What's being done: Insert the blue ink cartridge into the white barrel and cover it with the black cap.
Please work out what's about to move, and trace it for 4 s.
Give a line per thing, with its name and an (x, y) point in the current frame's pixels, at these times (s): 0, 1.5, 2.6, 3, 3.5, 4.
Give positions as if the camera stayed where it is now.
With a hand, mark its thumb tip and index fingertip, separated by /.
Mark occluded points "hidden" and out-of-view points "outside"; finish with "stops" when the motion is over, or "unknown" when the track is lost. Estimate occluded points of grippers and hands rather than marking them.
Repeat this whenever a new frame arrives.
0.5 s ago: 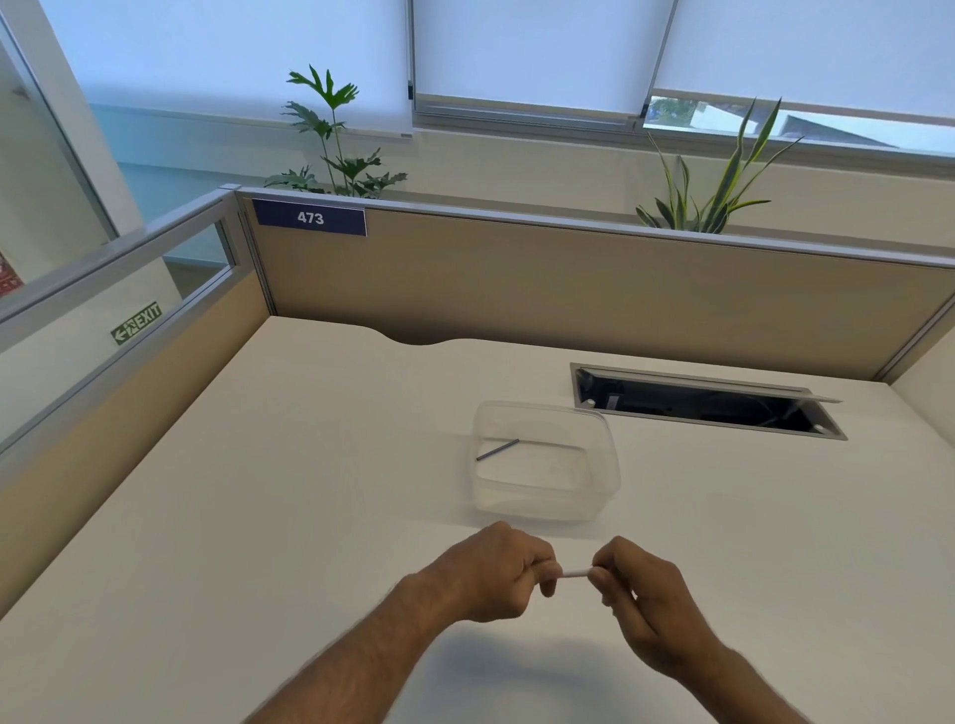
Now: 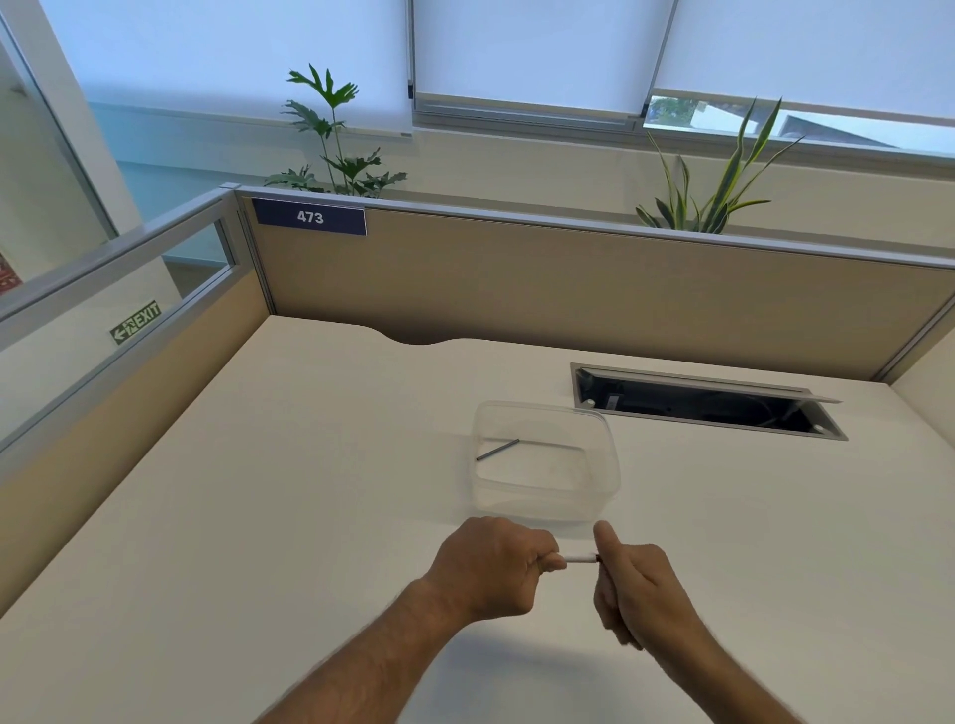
white pen with black cap: (564, 560) (564, 570) (549, 535) (561, 533) (625, 530) (624, 534)
left hand: (555, 551)/(545, 559) (546, 560)/(549, 568) (560, 538)/(548, 536) (562, 545)/(547, 532) (509, 592)/(463, 527) (510, 594)/(466, 528)
right hand: (596, 524)/(614, 607) (598, 555)/(603, 572) (596, 510)/(568, 528) (587, 501)/(572, 497) (658, 446)/(635, 516) (646, 460)/(644, 523)

